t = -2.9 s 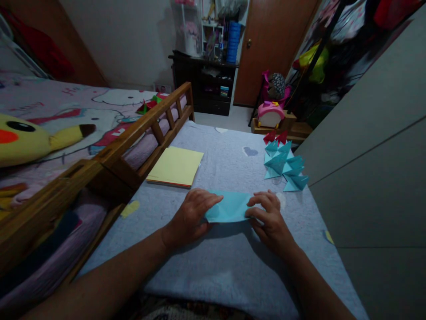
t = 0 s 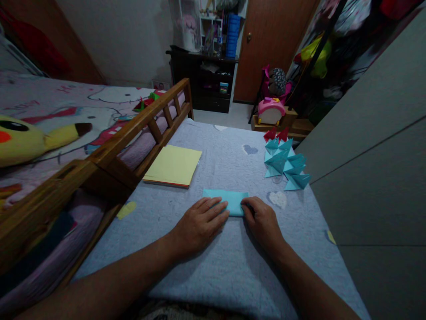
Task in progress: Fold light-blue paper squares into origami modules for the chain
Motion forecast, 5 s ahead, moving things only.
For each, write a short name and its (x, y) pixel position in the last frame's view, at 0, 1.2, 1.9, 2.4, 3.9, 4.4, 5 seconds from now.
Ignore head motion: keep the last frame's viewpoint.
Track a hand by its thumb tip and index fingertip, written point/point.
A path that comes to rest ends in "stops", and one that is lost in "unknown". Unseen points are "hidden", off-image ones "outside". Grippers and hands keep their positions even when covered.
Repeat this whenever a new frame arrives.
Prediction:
left hand: (222, 223)/(229, 215) (223, 236)/(231, 211) stops

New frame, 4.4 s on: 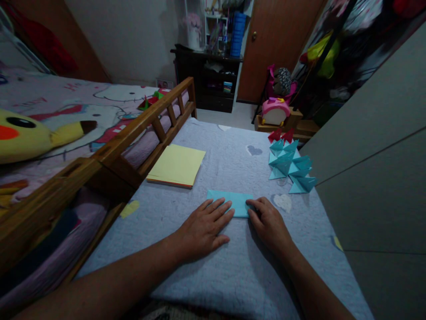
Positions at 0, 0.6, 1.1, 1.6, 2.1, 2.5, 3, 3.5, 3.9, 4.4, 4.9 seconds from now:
right hand: (251, 210)/(244, 204) (251, 210)/(245, 204) (250, 210)/(244, 208) (250, 210)/(244, 206) (251, 210)/(244, 207) (251, 210)/(245, 208) (251, 210)/(244, 208) (251, 210)/(244, 206) (251, 210)/(244, 207) (251, 211)/(244, 207) (242, 216)/(236, 212)

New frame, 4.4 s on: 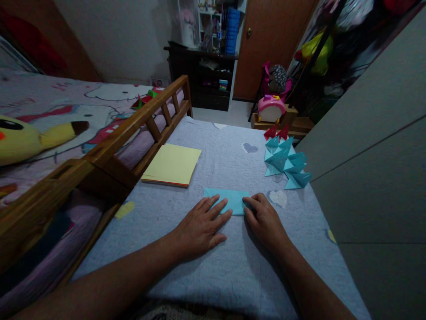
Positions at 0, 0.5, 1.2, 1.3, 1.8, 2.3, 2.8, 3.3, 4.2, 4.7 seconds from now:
light-blue origami paper square: (228, 201) (228, 199) (226, 201) (227, 201) (227, 202) (227, 202) (229, 202) (231, 205) (237, 204) (230, 194)
left hand: (223, 238)/(232, 214) (224, 237)/(232, 213) (209, 237)/(212, 215) (206, 234)/(209, 215) (202, 231)/(206, 217) (198, 231)/(202, 219) (209, 221)/(213, 197) (217, 216)/(222, 188) (217, 201)/(222, 209) (213, 199)/(216, 201)
right hand: (247, 208)/(241, 204) (239, 213)/(233, 210) (222, 234)/(215, 212) (215, 239)/(212, 212) (227, 240)/(228, 217) (253, 236)/(250, 220) (256, 216)/(252, 198) (252, 202)/(247, 188) (250, 214)/(245, 209) (244, 212)/(238, 214)

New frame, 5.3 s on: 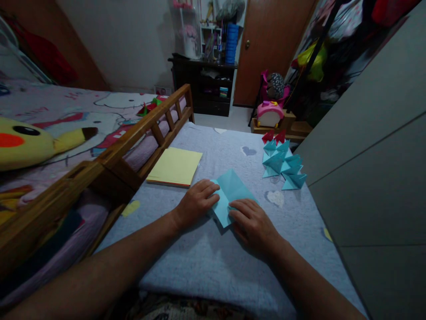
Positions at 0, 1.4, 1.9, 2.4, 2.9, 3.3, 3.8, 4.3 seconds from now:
left hand: (217, 197)/(216, 201) (221, 211)/(217, 213) (213, 208)/(217, 206) (223, 214)/(223, 217) (217, 213)/(212, 221) (217, 212)/(214, 216) (217, 210)/(216, 208) (216, 207)/(212, 209)
right hand: (234, 222)/(228, 219) (245, 213)/(235, 210) (238, 214)/(234, 216) (239, 214)/(231, 208) (245, 210)/(242, 215) (244, 213)/(242, 216) (250, 217)/(246, 214) (248, 211)/(246, 213)

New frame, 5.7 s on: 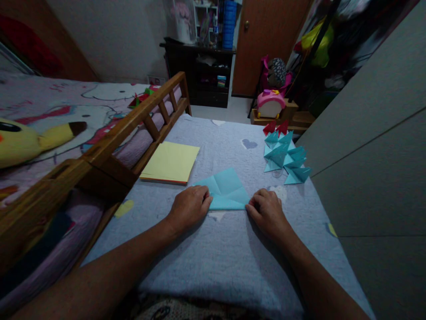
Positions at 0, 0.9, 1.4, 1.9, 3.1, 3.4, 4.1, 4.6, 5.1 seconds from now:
left hand: (209, 198)/(206, 203) (209, 199)/(207, 190) (215, 201)/(217, 206) (228, 239)/(233, 208) (229, 244)/(234, 210) (229, 243)/(235, 209) (211, 239)/(217, 210) (201, 229)/(196, 215) (226, 242)/(229, 212)
right hand: (248, 204)/(250, 210) (248, 205)/(250, 210) (248, 205)/(250, 210) (248, 205)/(249, 209) (266, 201)/(261, 201) (243, 202)/(239, 186) (240, 203)/(234, 183) (240, 202)/(236, 182) (234, 204)/(241, 180)

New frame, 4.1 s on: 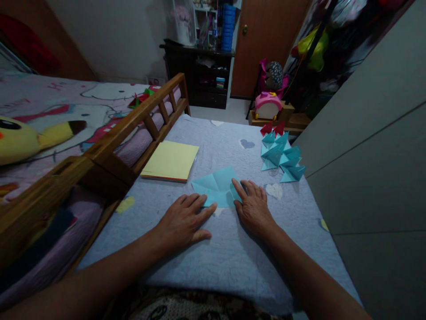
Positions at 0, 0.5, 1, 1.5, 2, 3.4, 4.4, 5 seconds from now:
light-blue origami paper square: (220, 188) (219, 189) (219, 187) (221, 189) (221, 189) (234, 179) (228, 186) (229, 185)
left hand: (209, 234)/(215, 207) (200, 224)/(195, 211) (224, 236)/(227, 209) (211, 232)/(213, 210) (201, 221)/(207, 208) (222, 199)/(221, 206) (215, 204)/(215, 207) (217, 193)/(211, 199)
right hand: (238, 200)/(232, 181) (238, 199)/(234, 180) (232, 201)/(238, 178) (247, 201)/(250, 178) (254, 195)/(249, 183) (250, 199)/(240, 190) (244, 203)/(238, 206) (251, 206)/(249, 209)

